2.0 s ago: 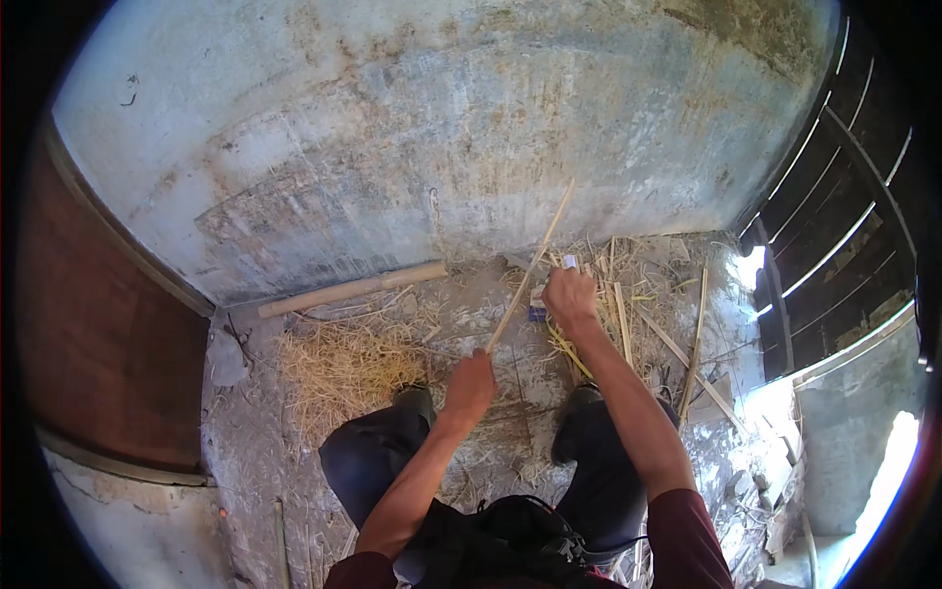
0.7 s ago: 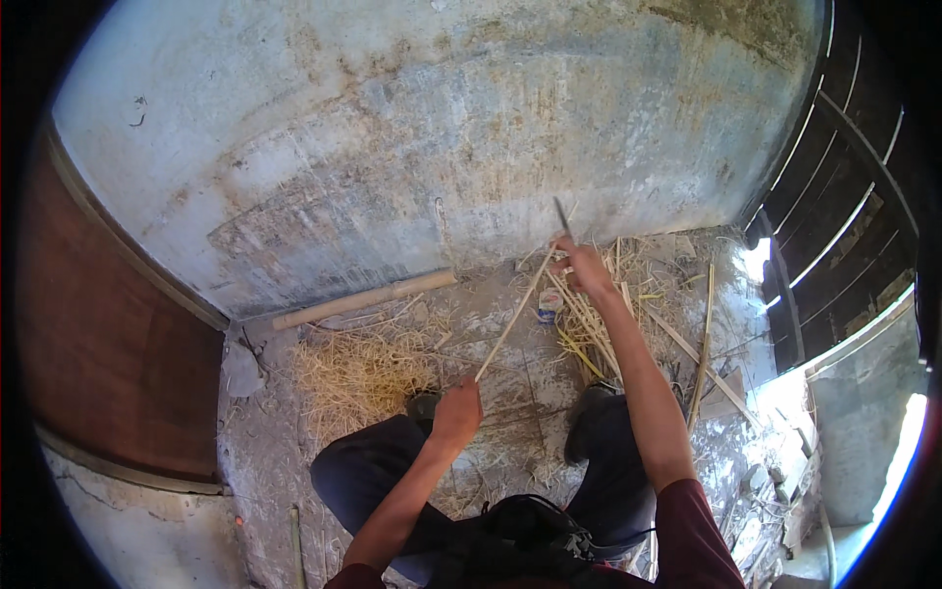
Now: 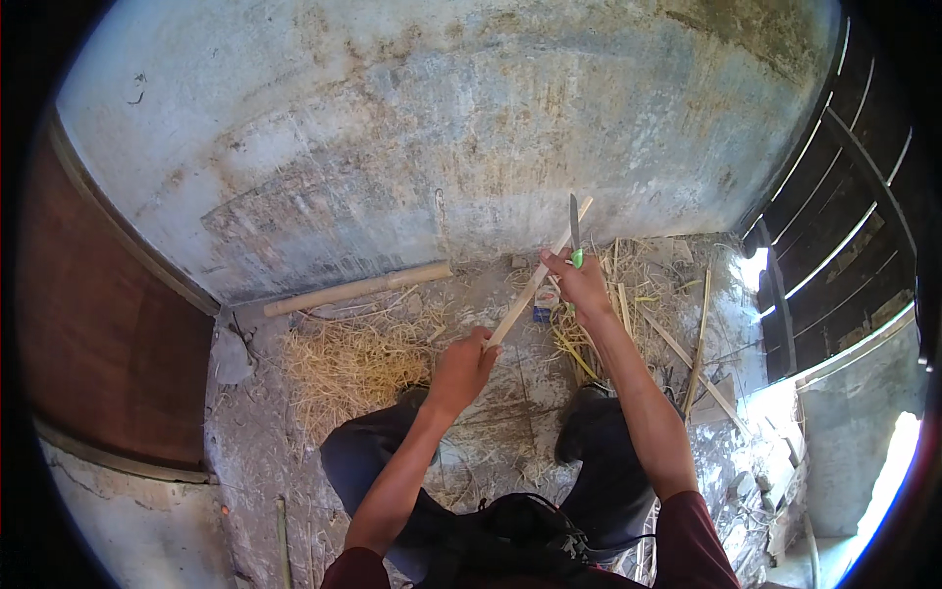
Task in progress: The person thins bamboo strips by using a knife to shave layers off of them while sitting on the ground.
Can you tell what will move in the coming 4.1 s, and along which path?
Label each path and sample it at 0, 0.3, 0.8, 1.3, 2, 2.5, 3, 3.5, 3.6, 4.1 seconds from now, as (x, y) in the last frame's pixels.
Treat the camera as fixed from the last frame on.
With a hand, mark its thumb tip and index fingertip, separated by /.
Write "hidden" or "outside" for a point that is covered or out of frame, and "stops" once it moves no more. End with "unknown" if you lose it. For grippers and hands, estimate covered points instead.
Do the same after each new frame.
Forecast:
thin bamboo strip: (524, 299) (517, 284) (498, 262) (510, 260) (517, 260) (506, 264) (521, 288) (511, 271) (509, 271) (516, 263)
green-handled knife: (575, 236) (550, 270) (488, 294) (495, 288) (516, 287) (602, 210) (558, 238) (552, 267) (533, 273) (504, 284)
left hand: (498, 347)/(488, 340) (488, 337)/(492, 342) (472, 318)/(487, 332) (487, 321)/(485, 335) (492, 323)/(487, 345) (478, 330)/(480, 349) (489, 336)/(491, 363) (487, 332)/(479, 342) stops
right hand: (545, 252)/(550, 266) (539, 271)/(548, 258) (500, 306)/(514, 299) (507, 302)/(520, 293) (518, 294)/(527, 294) (610, 225)/(619, 236) (537, 262)/(542, 264) (536, 269)/(544, 261) (529, 280)/(540, 269) (517, 292)/(524, 288)

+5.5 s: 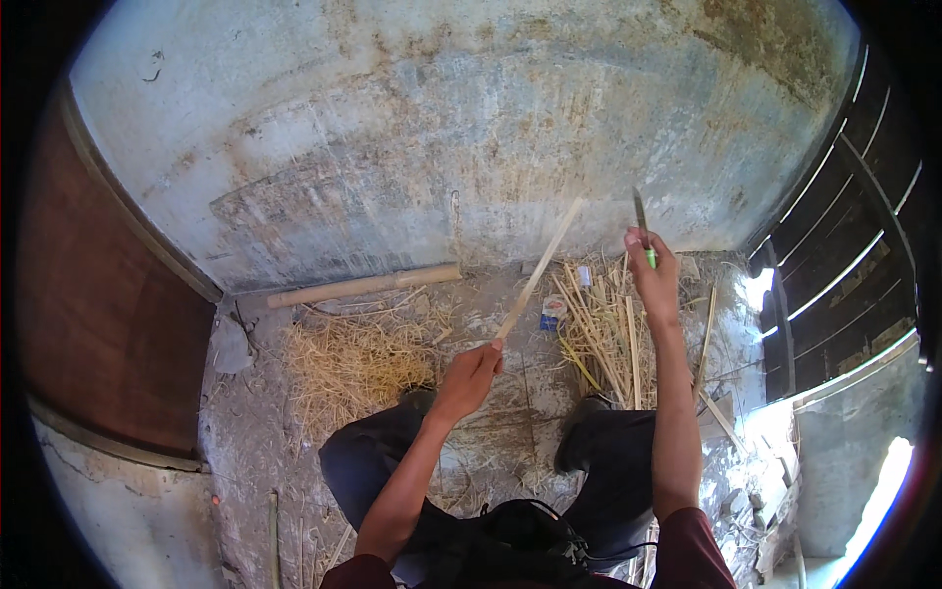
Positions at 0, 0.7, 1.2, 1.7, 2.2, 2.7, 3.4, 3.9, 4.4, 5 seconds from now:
thin bamboo strip: (527, 292) (560, 314) (557, 317) (519, 270) (530, 280) (530, 280) (535, 283) (533, 286) (531, 287) (527, 293)
green-handled knife: (643, 230) (634, 229) (637, 232) (534, 291) (514, 311) (514, 310) (513, 314) (511, 317) (509, 318) (612, 244)
left hand: (497, 343)/(491, 373) (522, 360)/(518, 373) (529, 363)/(513, 372) (508, 342)/(508, 338) (497, 339)/(504, 357) (490, 330)/(500, 361) (504, 337)/(498, 361) (503, 344)/(500, 353) (504, 345)/(499, 356) (500, 348)/(492, 354)
right hand: (630, 237)/(631, 235) (619, 245)/(617, 256) (619, 246)/(622, 249) (554, 307)/(564, 292) (529, 326)/(540, 316) (529, 322)/(539, 318) (526, 327)/(539, 323) (523, 329)/(535, 326) (523, 329)/(531, 326) (610, 258)/(619, 265)

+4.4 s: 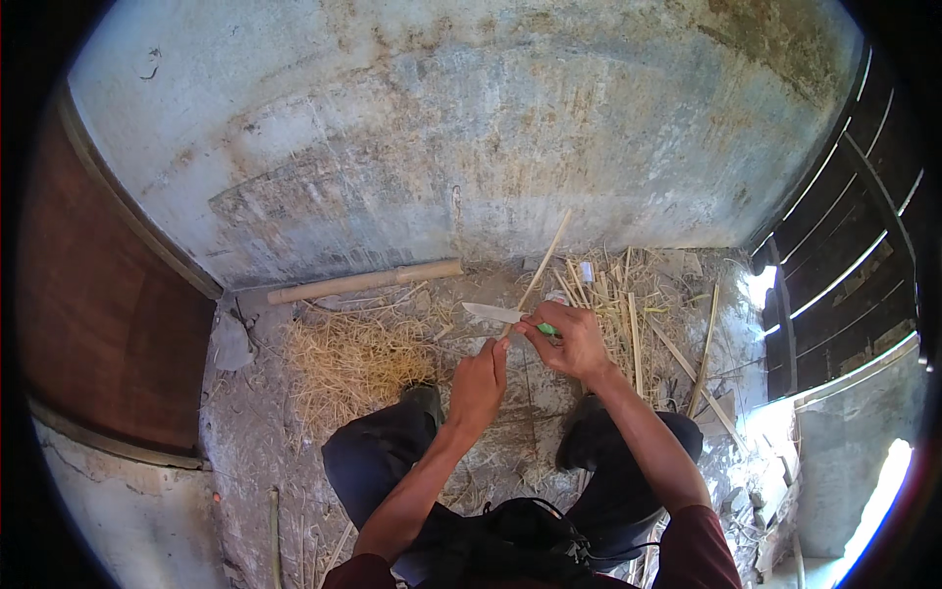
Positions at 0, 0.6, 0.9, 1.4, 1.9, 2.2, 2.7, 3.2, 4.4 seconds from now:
green-handled knife: (509, 317) (614, 241) (613, 242) (548, 288) (535, 300) (536, 302) (532, 301) (536, 297) hidden
left hand: (505, 344)/(500, 354) (500, 347)/(492, 353) (497, 340)/(493, 352) (504, 338)/(519, 358) (501, 337)/(506, 364) stops
right hand: (523, 327)/(532, 324) (612, 255)/(621, 262) (619, 252)/(627, 263) (561, 301)/(573, 299) (545, 314)/(558, 310) (545, 314)/(557, 311) (546, 311)/(560, 310) (553, 305)/(565, 308) (676, 234)/(679, 249)

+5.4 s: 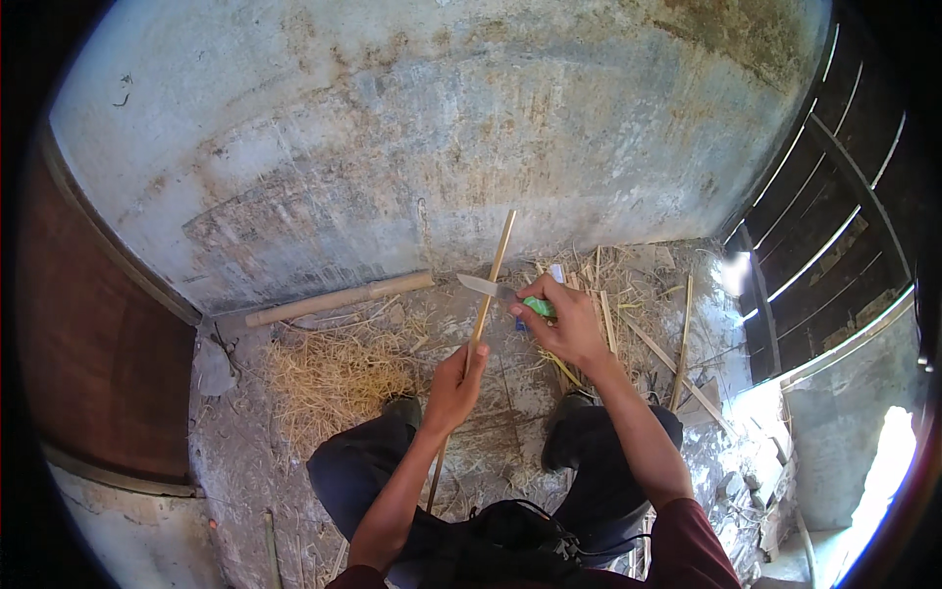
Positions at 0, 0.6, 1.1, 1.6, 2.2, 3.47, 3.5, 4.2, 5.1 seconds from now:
thin bamboo strip: (483, 312) (483, 293) (488, 292) (489, 291) (498, 305) (488, 298) (491, 300) (476, 302) (498, 299)
green-handled knife: (503, 293) (485, 323) (479, 330) (485, 318) (511, 294) (503, 297) (543, 269) (550, 259) (504, 320)
left hand: (478, 345)/(479, 370) (475, 350)/(480, 352) (480, 348)/(479, 351) (479, 349)/(476, 360) (485, 354)/(481, 370) (473, 352)/(470, 369) (474, 355)/(471, 371) (459, 342)/(478, 372) (469, 346)/(482, 376)
right hand: (515, 309)/(528, 295) (496, 336)/(512, 329) (489, 339)/(505, 335) (498, 323)/(514, 325) (521, 302)/(540, 303) (519, 298)/(537, 300) (539, 276)/(556, 281) (550, 276)/(568, 264) (521, 327)/(509, 309)

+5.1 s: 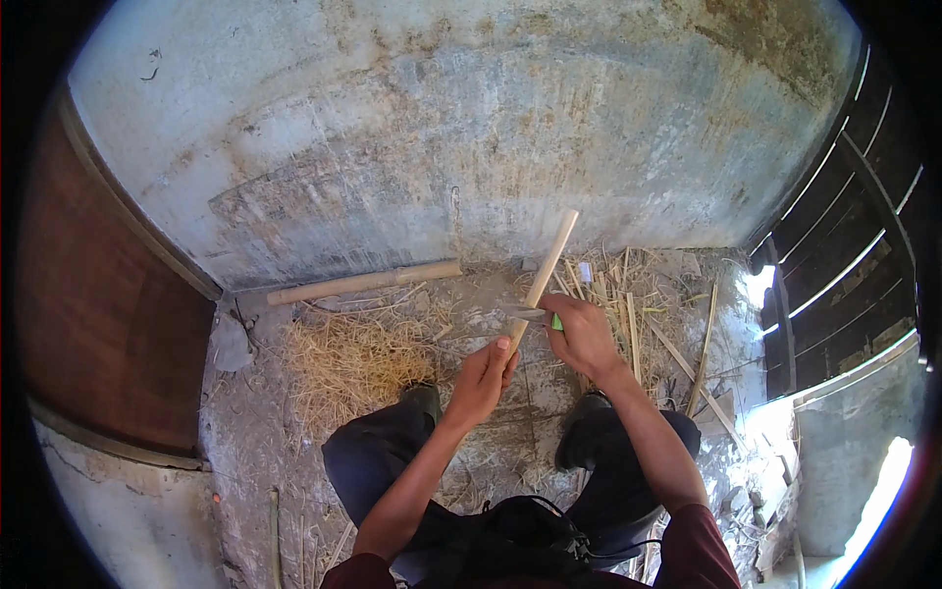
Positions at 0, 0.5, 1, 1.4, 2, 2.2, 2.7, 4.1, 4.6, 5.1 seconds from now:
thin bamboo strip: (534, 293) (531, 297) (529, 293) (530, 294) (535, 293) (533, 292) (543, 300) (538, 297) (495, 287) (466, 319)
green-handled knife: (537, 315) (522, 319) (521, 319) (519, 324) (525, 319) (524, 316) (588, 263) (605, 263) (578, 271) (546, 284)
left hand: (502, 338)/(512, 370) (524, 356)/(508, 358) (512, 349)/(503, 354) (516, 351)/(501, 344) (519, 349)/(508, 352) (518, 350)/(507, 348) (525, 359)/(513, 356) (519, 354)/(510, 364) (503, 339)/(501, 336) (455, 323)/(475, 313)
right hand: (554, 323)/(543, 305) (550, 326)/(542, 310) (547, 326)/(542, 313) (545, 330)/(540, 315) (547, 326)/(542, 298) (544, 319)/(543, 295) (601, 279)/(598, 270) (580, 288)/(564, 283) (548, 298)/(536, 297) (536, 295)/(531, 288)

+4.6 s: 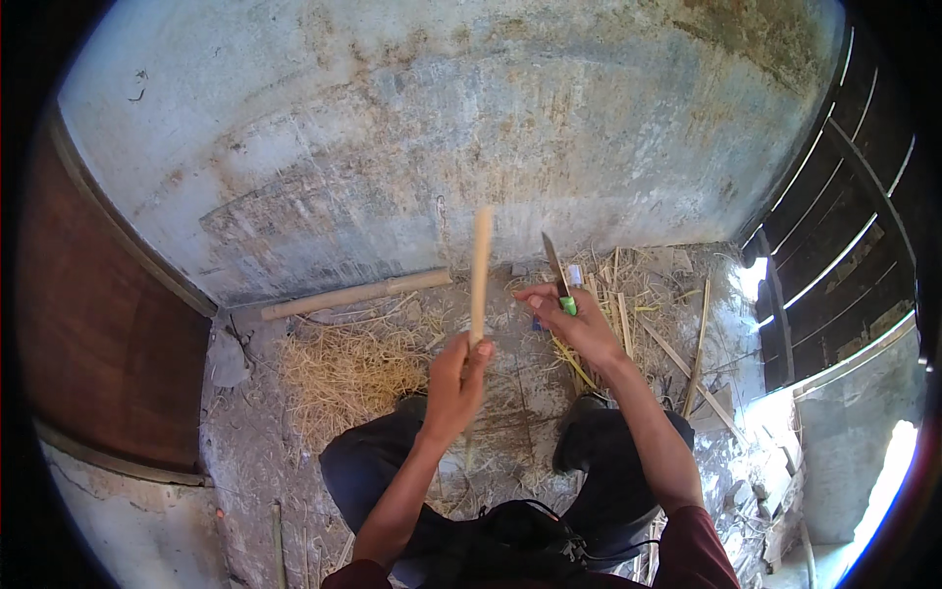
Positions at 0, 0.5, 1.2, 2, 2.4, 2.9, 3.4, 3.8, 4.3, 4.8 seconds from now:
thin bamboo strip: (478, 294) (449, 328) (597, 309) (531, 181) (542, 185) (542, 183) (570, 202) (547, 184) (556, 187) (558, 189)
green-handled knife: (559, 275) (529, 289) (638, 239) (507, 316) (475, 338) (481, 332) (611, 224) (565, 294) (516, 328) (512, 334)
left hand: (487, 346)/(486, 343) (438, 333)/(458, 321) (489, 374)/(478, 344) (485, 346)/(497, 373) (482, 350)/(494, 368) (490, 353)/(492, 378) (498, 364)/(498, 377) (489, 344)/(503, 378) (495, 351)/(506, 374) (503, 359)/(501, 366)
right hand: (530, 303)/(520, 303) (519, 301)/(516, 294) (621, 263)/(620, 245) (518, 333)/(530, 313) (504, 354)/(514, 348) (508, 343)/(518, 342) (600, 259)/(608, 263) (568, 295)/(573, 275) (544, 336)/(533, 320) (538, 339)/(525, 318)

